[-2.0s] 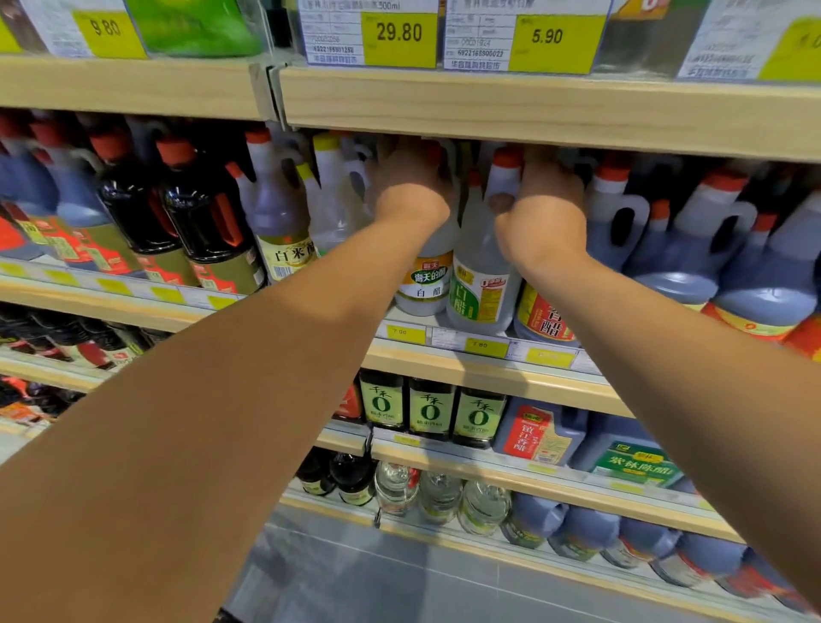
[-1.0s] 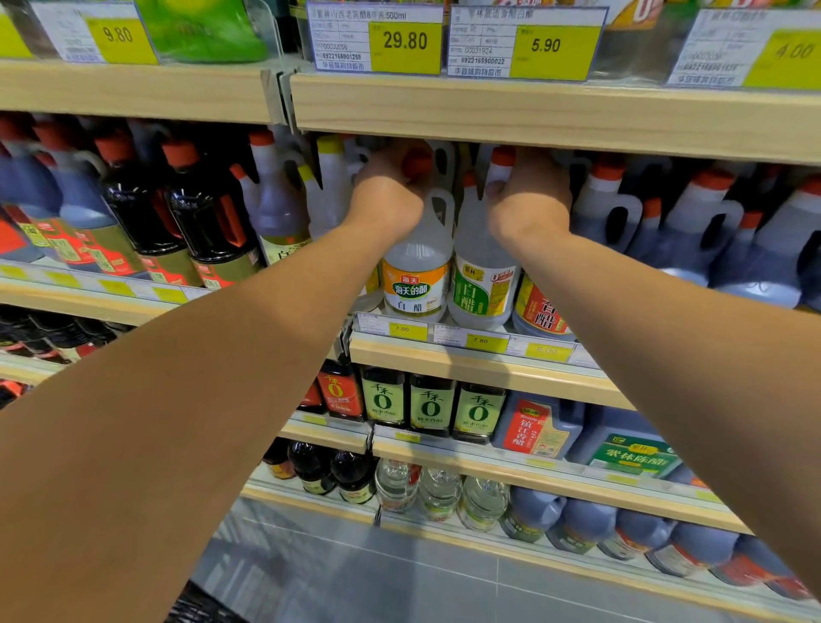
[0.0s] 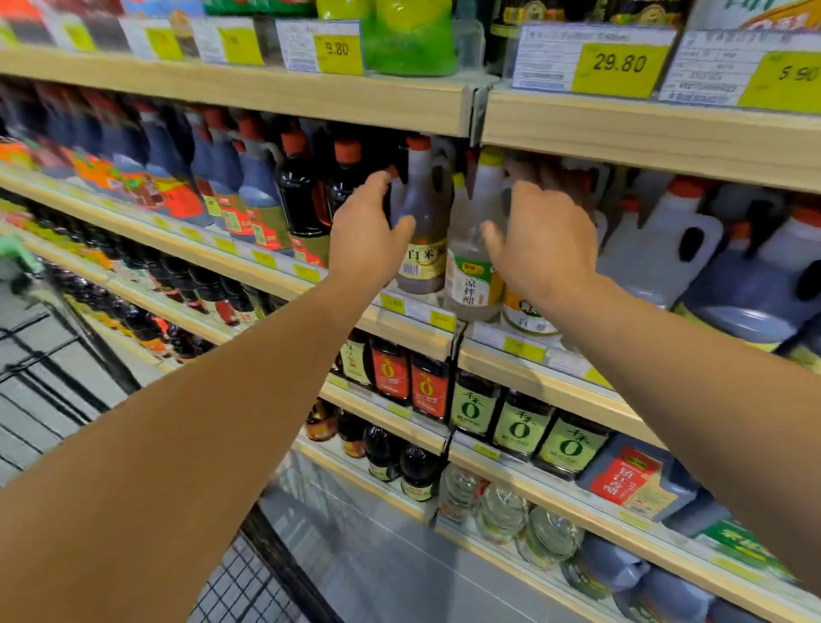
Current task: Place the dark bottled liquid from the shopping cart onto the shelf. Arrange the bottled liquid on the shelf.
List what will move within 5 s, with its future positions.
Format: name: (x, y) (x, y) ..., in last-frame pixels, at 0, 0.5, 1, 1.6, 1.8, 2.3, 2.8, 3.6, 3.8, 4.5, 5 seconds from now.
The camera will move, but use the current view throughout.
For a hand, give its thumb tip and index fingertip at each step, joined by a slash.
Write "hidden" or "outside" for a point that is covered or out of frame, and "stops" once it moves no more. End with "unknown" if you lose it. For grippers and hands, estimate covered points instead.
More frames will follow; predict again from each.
rice vinegar jug with pale yellow label: (422, 225) (423, 230) (415, 232) (421, 238) (426, 237) (411, 245) stops
left hand: (408, 214)/(390, 178) (435, 142)/(425, 143) (412, 181)/(419, 150) (418, 189)/(426, 144) (429, 176)/(429, 138) (415, 206)/(414, 153) (358, 475)/(328, 361) unknown
right hand: (488, 215)/(513, 202) (491, 206)/(495, 214) (493, 190)/(502, 192) (490, 194)/(509, 163) (486, 186)/(507, 159) (468, 219)/(491, 200) (426, 510)/(489, 376) unknown

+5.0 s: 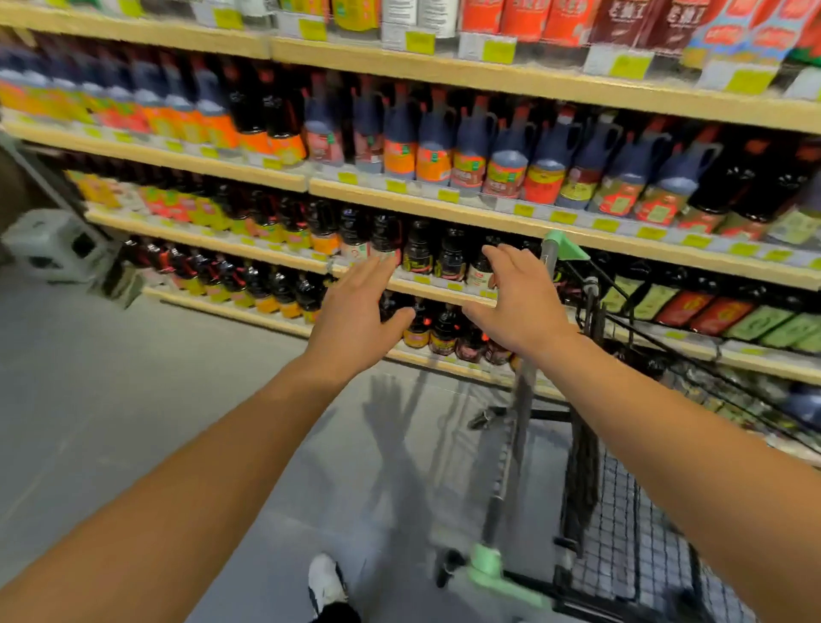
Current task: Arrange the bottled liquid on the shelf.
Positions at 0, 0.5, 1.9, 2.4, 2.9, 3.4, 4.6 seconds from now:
left hand: (411, 306)/(392, 250) (380, 226)/(374, 176) (565, 149)/(578, 113) (558, 138)/(576, 102) (557, 132)/(573, 103) (557, 129)/(567, 103) (538, 142)/(540, 120)
right hand: (461, 296)/(488, 236) (434, 246)/(469, 202) (589, 158)/(615, 148) (590, 130)/(606, 104) (606, 114)/(619, 97) (594, 122)/(608, 108) (581, 142)/(601, 113)

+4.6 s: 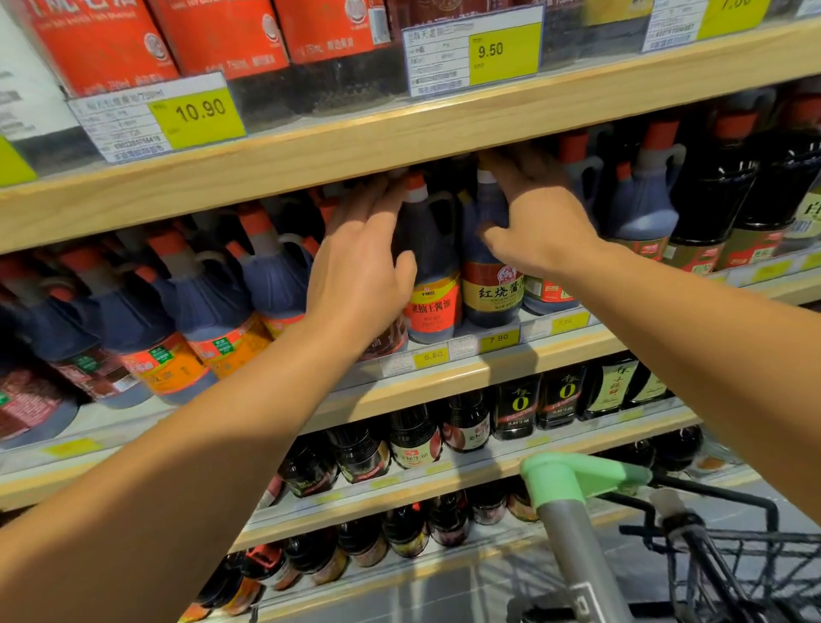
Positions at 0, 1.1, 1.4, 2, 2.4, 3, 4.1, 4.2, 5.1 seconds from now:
soy sauce jug with lime and red label: (280, 283) (294, 296) (288, 298) (256, 309) stops
soy sauce jug with lime and brown label: (366, 302) (363, 286) (364, 281) (364, 263) stops
soy sauce jug with orange label: (141, 328) (141, 328) (141, 328) (141, 328) (141, 328) (158, 327) (130, 341) stops
soy sauce jug with orange label: (212, 311) (212, 311) (212, 311) (212, 311) (212, 311) (219, 309) (227, 294) stops
soy sauce jug with maroon label: (19, 385) (19, 385) (19, 385) (19, 385) (19, 385) (19, 385) (19, 385) (19, 385) outside
left hand: (403, 248)/(388, 208) (271, 239)/(252, 197) (259, 232)/(250, 194) (207, 288)/(192, 259) (89, 305)/(53, 258) (115, 276)/(76, 232) outside outside outside
right hand: (479, 218)/(484, 161) (346, 229)/(335, 192) (336, 218)/(336, 188) (296, 276)/(299, 235) (171, 279)/(175, 227) (185, 264)/(174, 217) (100, 323)/(94, 266) (57, 333)/(50, 275) outside

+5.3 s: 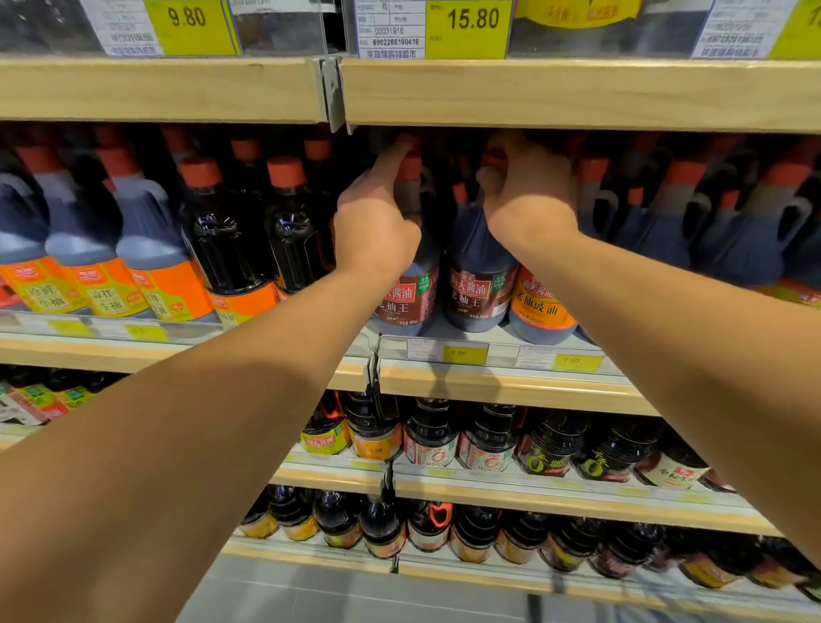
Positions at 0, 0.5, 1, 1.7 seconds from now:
left hand: (406, 213)/(404, 141) (404, 213)/(404, 145) (404, 208)/(405, 143) (410, 244)/(387, 187)
right hand: (491, 165)/(492, 153) (474, 203)/(490, 154) (483, 204)/(497, 153) (492, 258)/(527, 206)

